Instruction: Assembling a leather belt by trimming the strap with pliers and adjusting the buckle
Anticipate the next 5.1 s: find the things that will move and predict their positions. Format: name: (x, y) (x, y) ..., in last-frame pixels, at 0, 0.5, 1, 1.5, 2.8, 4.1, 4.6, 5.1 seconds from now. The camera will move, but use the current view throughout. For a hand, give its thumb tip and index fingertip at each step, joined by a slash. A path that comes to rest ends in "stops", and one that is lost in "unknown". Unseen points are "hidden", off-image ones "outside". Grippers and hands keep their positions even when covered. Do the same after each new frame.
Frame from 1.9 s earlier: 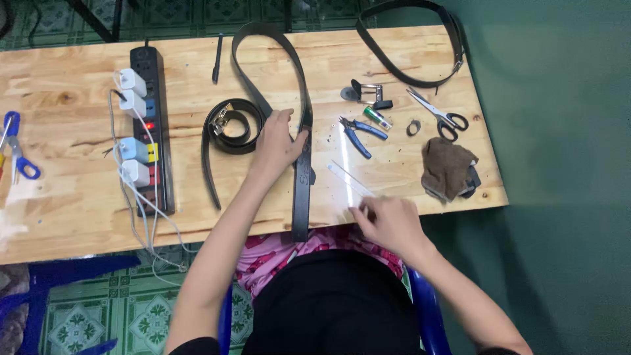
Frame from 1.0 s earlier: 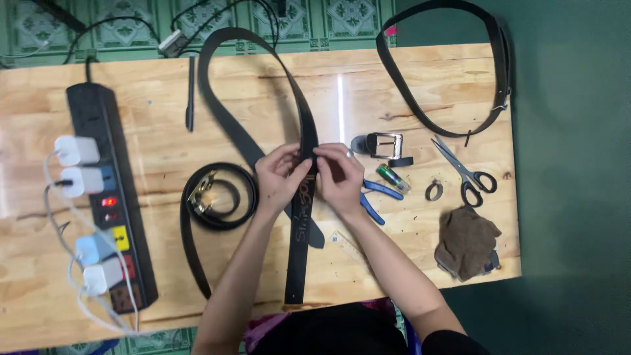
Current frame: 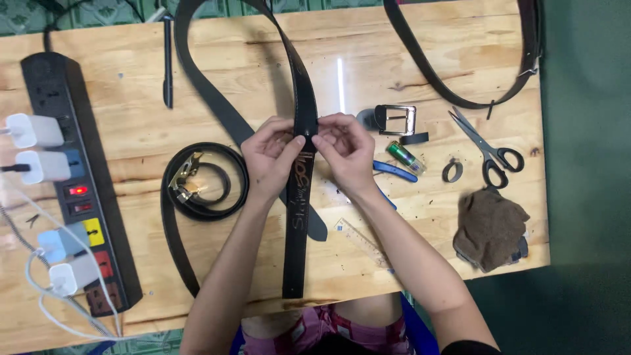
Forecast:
right hand: (312, 135)/(321, 118) (317, 136)/(330, 136) (311, 140)/(324, 144) (316, 141)/(326, 113) (311, 144)/(325, 109) (366, 153)/(366, 150) (373, 144)/(375, 140) (383, 262)/(387, 249)

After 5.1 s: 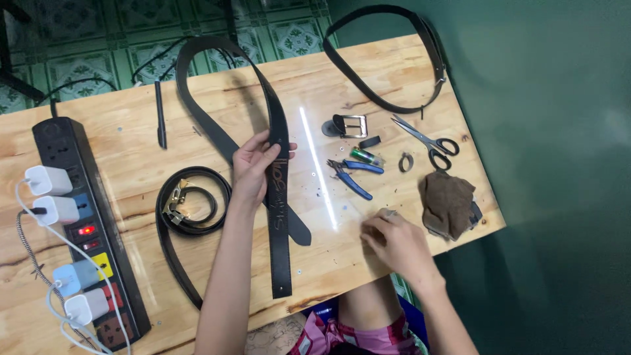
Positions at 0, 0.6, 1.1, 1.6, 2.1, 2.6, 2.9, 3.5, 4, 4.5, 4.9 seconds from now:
black leather belt strap with lettering: (279, 138) (272, 141) (281, 147) (279, 149) (278, 145) (276, 147) (276, 146) (278, 145) (290, 142) (304, 155) (309, 161)
blue-handled cutting pliers: (351, 174) (351, 174) (351, 174) (349, 175) (349, 175) (349, 174) (348, 174) (352, 181) (339, 151) (326, 168) (328, 168)
left hand: (280, 146)/(275, 131) (278, 148)/(272, 141) (268, 151)/(276, 141) (288, 166)/(276, 133) (289, 160)/(273, 127) (287, 157)/(271, 128) (288, 156)/(273, 128) (279, 160)/(279, 129) (281, 151)/(286, 131) (295, 162)/(294, 149) (312, 171)/(301, 136)
right hand: (363, 237)/(364, 227) (348, 201)/(349, 194) (351, 190)/(360, 186) (352, 190)/(360, 187) (351, 189)/(359, 186) (351, 189)/(358, 186) (351, 188)/(359, 187) (347, 192)/(363, 190) (322, 164)/(348, 117) (294, 176)/(314, 153) (301, 168)/(312, 158)

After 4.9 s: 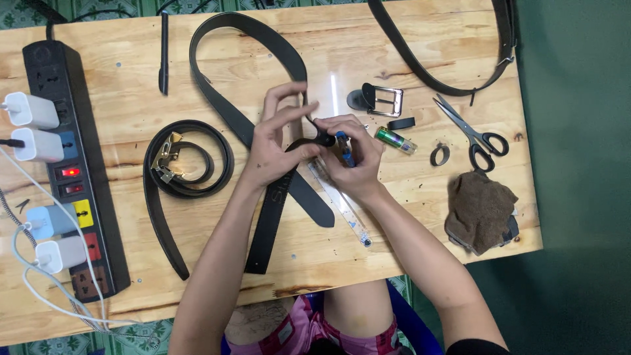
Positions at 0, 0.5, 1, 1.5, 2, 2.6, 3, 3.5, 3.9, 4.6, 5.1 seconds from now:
black leather belt strap with lettering: (321, 136) (304, 124) (299, 132) (303, 132) (303, 131) (308, 132) (308, 132) (306, 136) (306, 139) stops
blue-handled cutting pliers: (344, 148) (361, 143) (344, 136) (346, 138) (341, 143) (348, 142) (345, 142) (343, 147) stops
left hand: (324, 148)/(317, 102) (307, 135)/(308, 115) (300, 136)/(299, 125) (308, 137)/(306, 124) (312, 136)/(309, 123) (314, 137)/(311, 125) (313, 136)/(311, 125) (311, 139)/(308, 128) (311, 144)/(311, 132) stops
right hand: (310, 143)/(327, 133) (330, 149)/(344, 123) (337, 142)/(346, 136) (342, 144)/(352, 116) (336, 149)/(343, 124) (340, 148)/(344, 122) (340, 147)/(342, 124) (338, 149)/(340, 130) (335, 153)/(338, 133) stops

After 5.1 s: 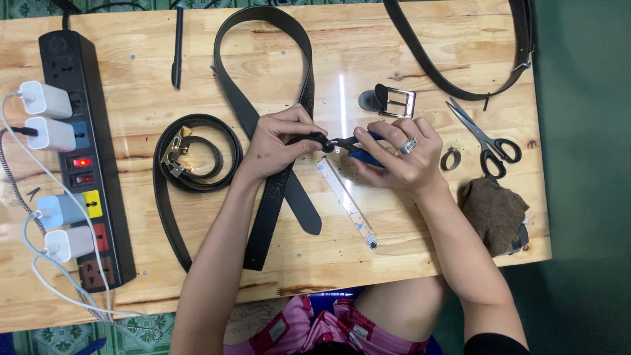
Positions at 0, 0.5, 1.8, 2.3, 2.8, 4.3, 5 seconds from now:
blue-handled cutting pliers: (359, 148) (357, 149) (357, 148) (352, 148) (351, 151) (352, 150) (346, 150)
right hand: (352, 154)/(355, 131) (351, 153)/(352, 133) (352, 156)/(353, 132) (351, 154)/(349, 135) (343, 153)/(346, 134) (346, 159)/(346, 137) (341, 156)/(341, 136)

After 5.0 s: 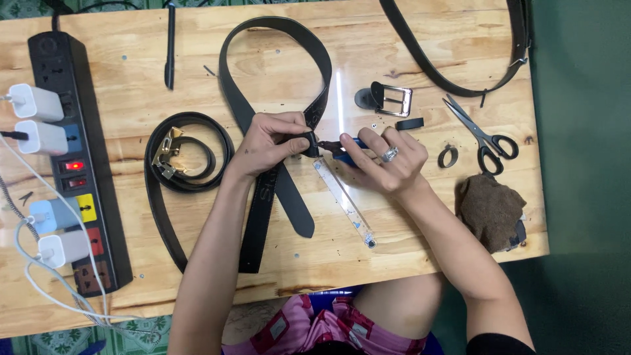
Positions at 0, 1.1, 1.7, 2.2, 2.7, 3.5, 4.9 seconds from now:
left hand: (314, 142)/(318, 140) (315, 148)/(319, 141) (315, 147)/(316, 139) (313, 148)/(317, 131) (315, 153)/(318, 140) (314, 146)/(313, 139) (317, 155)/(316, 147)
right hand: (337, 156)/(337, 136) (344, 160)/(343, 139) (335, 159)/(341, 136) (341, 156)/(349, 128) (343, 158)/(343, 136) (340, 158)/(339, 137) (344, 162)/(343, 141)

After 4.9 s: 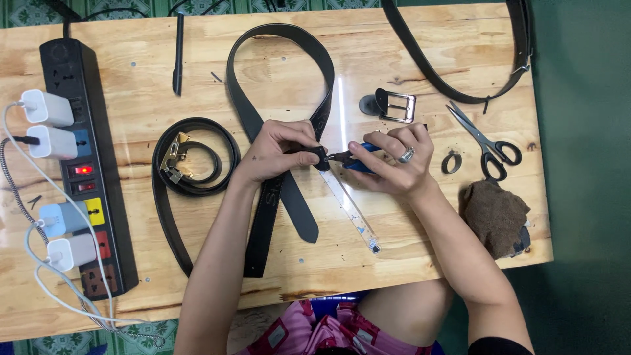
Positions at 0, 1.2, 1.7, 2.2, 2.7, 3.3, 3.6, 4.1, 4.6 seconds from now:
black leather belt strap with lettering: (319, 156) (319, 151) (319, 133) (316, 114) (318, 116) (308, 131) (311, 141) (316, 126) (314, 131)
blue-handled cutting pliers: (354, 159) (364, 154) (356, 149) (364, 141) (360, 135) (371, 138) (368, 141) (369, 141) (348, 157)
left hand: (323, 160)/(322, 152) (322, 155)/(322, 145) (321, 143)/(322, 120) (317, 124)/(316, 99) (318, 127)/(315, 102) (302, 137)/(313, 110) (311, 158)/(321, 122) (311, 137)/(316, 109) (311, 145)/(321, 109)
right hand: (350, 167)/(350, 146) (351, 159)/(356, 134) (344, 153)/(352, 128) (346, 144)/(358, 117) (346, 137)/(356, 112) (356, 143)/(371, 112) (353, 145)/(369, 115) (352, 148)/(374, 116) (332, 162)/(351, 128)

